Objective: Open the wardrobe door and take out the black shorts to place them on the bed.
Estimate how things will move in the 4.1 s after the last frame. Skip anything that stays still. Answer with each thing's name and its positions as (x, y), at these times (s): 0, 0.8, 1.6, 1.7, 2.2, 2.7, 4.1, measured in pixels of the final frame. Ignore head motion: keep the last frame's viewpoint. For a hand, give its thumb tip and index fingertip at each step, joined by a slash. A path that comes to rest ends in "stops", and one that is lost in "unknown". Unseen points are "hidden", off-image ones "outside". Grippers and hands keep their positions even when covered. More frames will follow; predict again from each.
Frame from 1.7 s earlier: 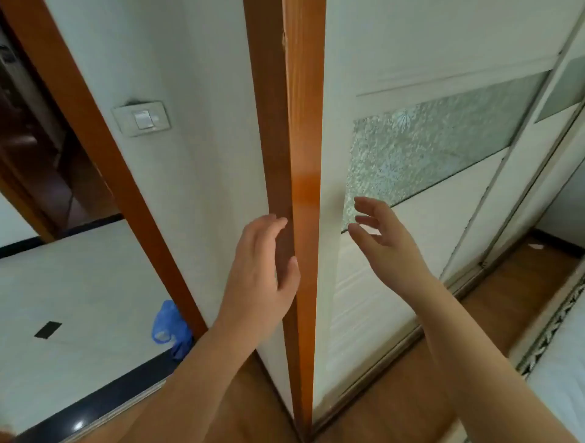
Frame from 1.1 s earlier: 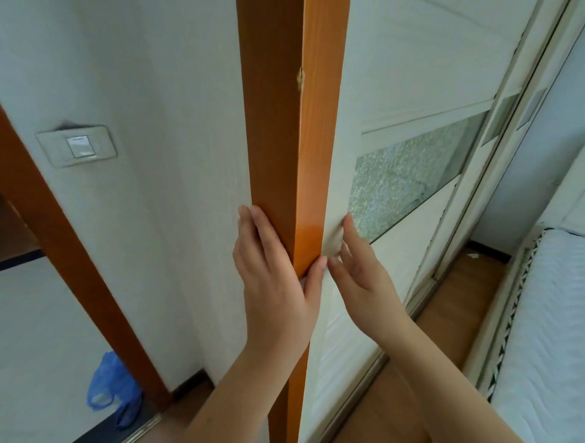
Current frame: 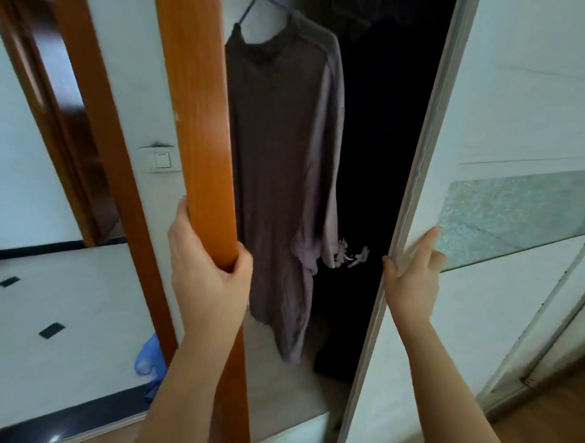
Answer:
white sliding wardrobe door with glass strip: (516, 237) (517, 225) (519, 227) (521, 227) outside stops
black shorts on purple hanger: (358, 174) (358, 174) (358, 174) (358, 174) (358, 174) (358, 174) (353, 149)
left hand: (244, 238)/(186, 194) (236, 232)/(181, 207) (241, 229)/(181, 206) (242, 230)/(182, 208) (360, 154)/(334, 116) (360, 75)/(347, 37) (326, 82)/(328, 36)
right hand: (387, 257)/(438, 229) (436, 249)/(481, 221) (456, 253)/(494, 223) (458, 255)/(491, 226) (437, 181)/(436, 165) (411, 44)/(415, 23) outside

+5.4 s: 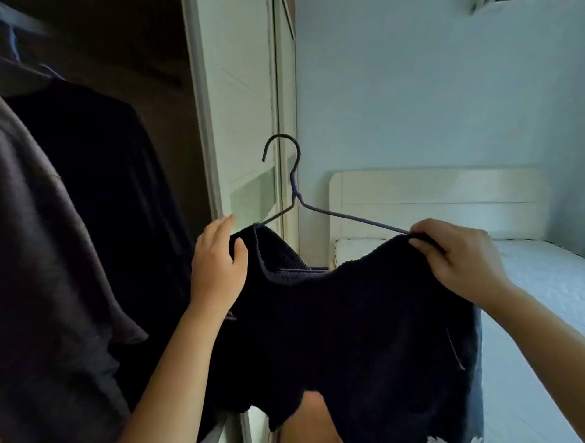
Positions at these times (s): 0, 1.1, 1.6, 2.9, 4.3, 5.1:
black shorts on purple hanger: (352, 338) outside outside outside outside outside
left hand: (239, 237)/(233, 212) outside outside (461, 408)/(454, 413) (438, 392)/(422, 385) outside
right hand: (414, 238)/(409, 237) outside outside (541, 408)/(541, 408) (525, 404)/(527, 397) outside

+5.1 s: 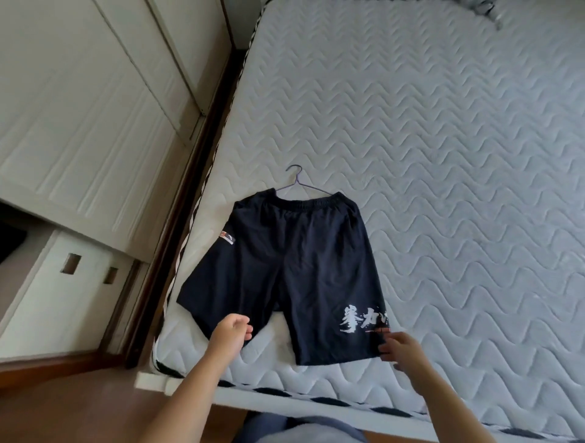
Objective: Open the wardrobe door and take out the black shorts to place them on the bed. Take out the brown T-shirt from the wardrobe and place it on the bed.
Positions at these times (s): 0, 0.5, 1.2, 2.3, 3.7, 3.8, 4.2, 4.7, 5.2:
left hand: (242, 321)/(250, 320) (191, 421)/(200, 426) outside unknown
right hand: (392, 343)/(382, 341) (364, 400)/(360, 401) outside unknown

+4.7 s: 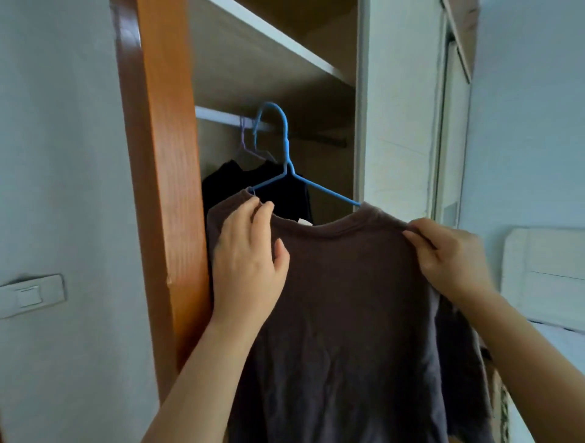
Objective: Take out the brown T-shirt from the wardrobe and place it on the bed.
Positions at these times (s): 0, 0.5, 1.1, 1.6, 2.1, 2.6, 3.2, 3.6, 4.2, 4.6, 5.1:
brown T-shirt on blue hanger: (338, 338) outside hidden hidden hidden hidden hidden hidden hidden hidden hidden
left hand: (275, 240)/(264, 204) (379, 298)/(372, 295) unknown
right hand: (409, 228)/(408, 235) outside unknown

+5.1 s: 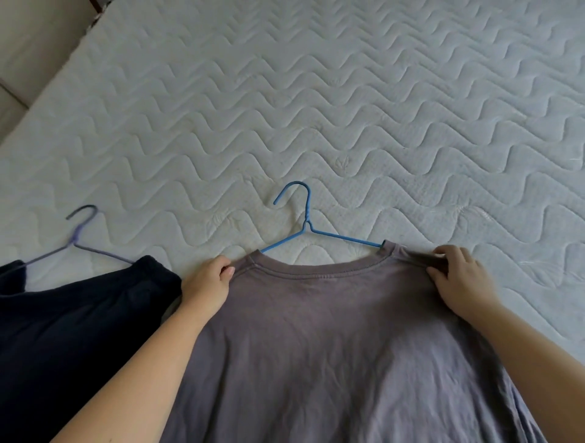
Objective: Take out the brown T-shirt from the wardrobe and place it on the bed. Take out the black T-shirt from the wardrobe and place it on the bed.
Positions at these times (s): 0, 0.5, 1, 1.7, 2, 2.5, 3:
brown T-shirt on blue hanger: (329, 365) outside stops
left hand: (229, 265)/(228, 265) outside unknown
right hand: (430, 268)/(436, 252) outside unknown

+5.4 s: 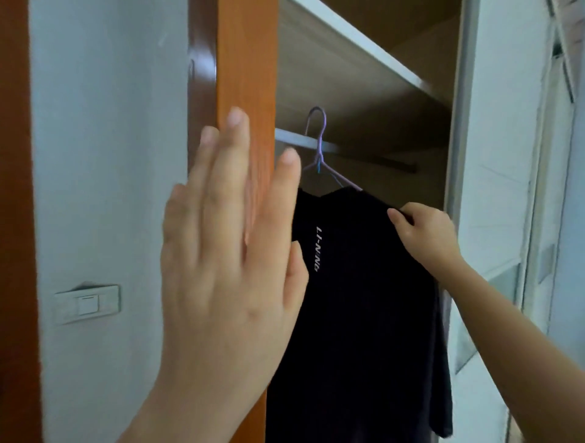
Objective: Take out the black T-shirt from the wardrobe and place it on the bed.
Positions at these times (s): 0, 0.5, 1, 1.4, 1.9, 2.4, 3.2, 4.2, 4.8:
right hand: (389, 205)/(394, 222) outside unknown

